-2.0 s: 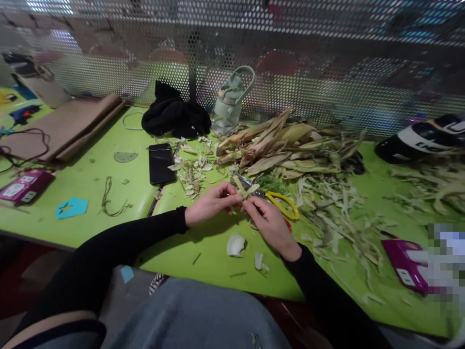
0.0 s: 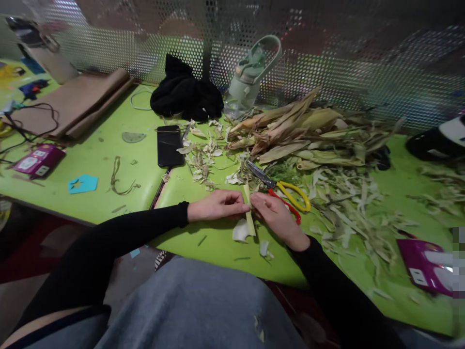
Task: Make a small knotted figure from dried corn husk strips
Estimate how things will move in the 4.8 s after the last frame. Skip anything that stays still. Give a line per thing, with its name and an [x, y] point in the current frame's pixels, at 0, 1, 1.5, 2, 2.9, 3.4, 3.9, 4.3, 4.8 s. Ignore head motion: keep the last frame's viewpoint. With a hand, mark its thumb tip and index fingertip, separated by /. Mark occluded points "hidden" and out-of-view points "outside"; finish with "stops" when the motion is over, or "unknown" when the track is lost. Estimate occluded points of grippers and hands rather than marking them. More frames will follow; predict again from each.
knotted corn husk figure: [248, 207] [247, 204] [242, 208] [245, 213] [244, 197] [248, 196] [245, 189] [248, 191] [248, 194]
left hand: [255, 207]/[239, 212] [255, 206]/[249, 199] [255, 206]/[248, 204] [259, 211]/[251, 209] [253, 197]/[247, 196] [244, 200]/[245, 191] [246, 193]/[242, 189] [245, 192]/[244, 187] [245, 196]/[244, 193]
right hand: [245, 197]/[256, 211] [250, 194]/[255, 210] [246, 196]/[253, 212] [250, 198]/[261, 214] [242, 210]/[258, 224] [248, 202]/[253, 219] [261, 189]/[263, 193] [248, 197]/[248, 209] [247, 197]/[245, 211]

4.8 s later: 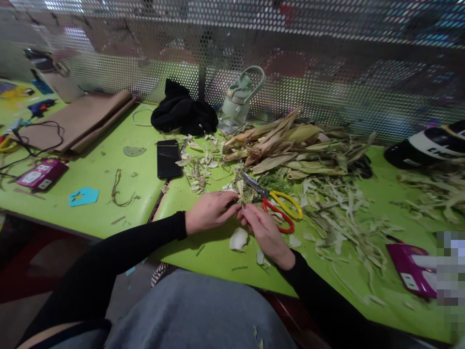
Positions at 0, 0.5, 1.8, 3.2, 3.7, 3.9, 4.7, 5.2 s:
left hand: [239, 205]/[238, 202] [239, 208]/[238, 205] [244, 206]/[247, 197] [249, 210]/[245, 212] [244, 210]/[243, 203] [246, 216]/[245, 208] [244, 214]/[241, 205] [236, 213]/[245, 195]
right hand: [241, 206]/[240, 220] [239, 215]/[244, 229] [246, 208]/[246, 209] [240, 220]/[250, 237] [251, 207]/[249, 223] [254, 204]/[249, 219] [263, 201]/[258, 221] [236, 213]/[244, 226]

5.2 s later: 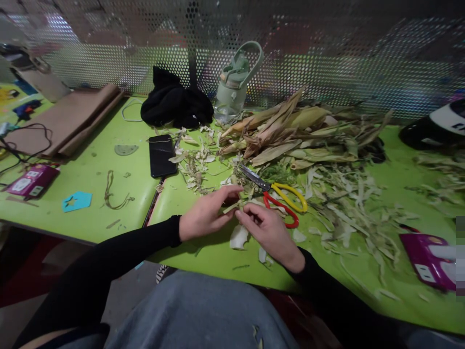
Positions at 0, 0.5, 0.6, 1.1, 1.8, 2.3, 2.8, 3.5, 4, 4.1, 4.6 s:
knotted corn husk figure: [239, 206] [238, 208] [238, 210] [240, 218] [242, 220] [241, 204] [242, 206] [240, 207] [242, 207] [242, 207] [242, 204]
left hand: [235, 210]/[243, 190] [238, 208]/[242, 204] [239, 211]/[241, 209] [244, 213]/[241, 218] [246, 214]/[239, 206] [239, 202]/[233, 199] [240, 204]/[234, 199] [240, 210]/[232, 219] [235, 211]/[229, 219] [236, 215]/[229, 221] [242, 211]/[237, 212]
right hand: [235, 211]/[244, 224] [238, 212]/[238, 222] [238, 215]/[239, 226] [242, 225]/[260, 243] [243, 208]/[237, 211] [246, 205]/[243, 202] [244, 205]/[245, 204] [240, 210]/[237, 200] [236, 213]/[241, 218] [236, 213]/[240, 218] [242, 209]/[234, 205]

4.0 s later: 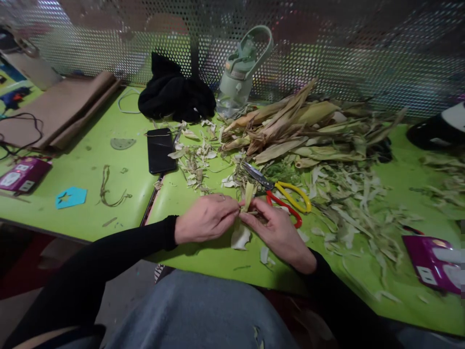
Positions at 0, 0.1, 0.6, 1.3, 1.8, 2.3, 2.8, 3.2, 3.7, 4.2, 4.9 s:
knotted corn husk figure: [245, 207] [245, 208] [245, 204] [244, 204] [243, 205] [243, 206] [245, 212] [245, 214] [247, 220] stops
left hand: [238, 212]/[231, 219] [239, 216]/[231, 221] [245, 212]/[240, 212] [245, 208]/[237, 188] [245, 205]/[238, 208] [246, 211]/[236, 211] [247, 217]/[236, 225] [248, 218]/[237, 228] [242, 224]/[232, 227] [242, 222]/[231, 227] [252, 226]/[240, 235]
right hand: [238, 213]/[244, 218] [239, 213]/[243, 218] [245, 209]/[236, 205] [245, 206]/[244, 201] [247, 207]/[246, 208] [248, 203]/[244, 204] [244, 205]/[245, 209] [243, 207]/[249, 221] [240, 213]/[252, 230] [246, 208]/[259, 224] [247, 203]/[264, 222]

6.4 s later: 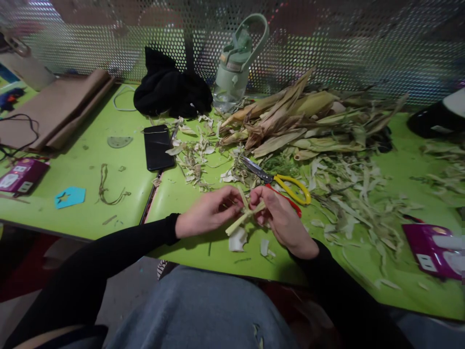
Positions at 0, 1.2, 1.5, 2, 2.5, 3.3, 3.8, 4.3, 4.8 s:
knotted corn husk figure: [248, 212] [243, 206] [243, 212] [241, 199] [238, 190] [236, 184] [242, 180] [240, 182] [226, 160]
left hand: [241, 208]/[242, 205] [251, 205]/[245, 212] [250, 211]/[241, 219] [244, 206]/[239, 199] [239, 197]/[241, 197] [243, 193]/[238, 193] [250, 183]/[243, 186] [245, 186]/[248, 187] [230, 165]/[233, 159]
right hand: [261, 189]/[252, 205] [244, 217]/[253, 233] [243, 224]/[244, 235] [256, 203]/[253, 206] [260, 188]/[264, 193] [277, 174]/[279, 177] [321, 154]/[316, 159] [285, 171]/[285, 167] [298, 166]/[296, 167]

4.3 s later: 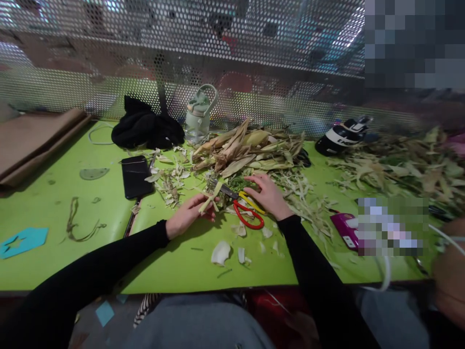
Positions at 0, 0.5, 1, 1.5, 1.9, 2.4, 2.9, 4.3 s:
knotted corn husk figure: [212, 198] [199, 180] [214, 202] [218, 203] [218, 215] [222, 208] [214, 194] [215, 199]
left hand: [216, 201]/[219, 202] [202, 183]/[204, 179] [219, 205]/[215, 199] [218, 205]/[218, 202] [224, 214]/[220, 214] [223, 205]/[221, 211] [211, 196]/[215, 188] [217, 197]/[215, 195]
right hand: [246, 186]/[245, 183] [253, 181]/[253, 182] [216, 206]/[218, 211] [221, 207]/[221, 208] [221, 205]/[229, 219] [229, 197]/[232, 210] [219, 208]/[221, 197] [218, 216]/[208, 215]

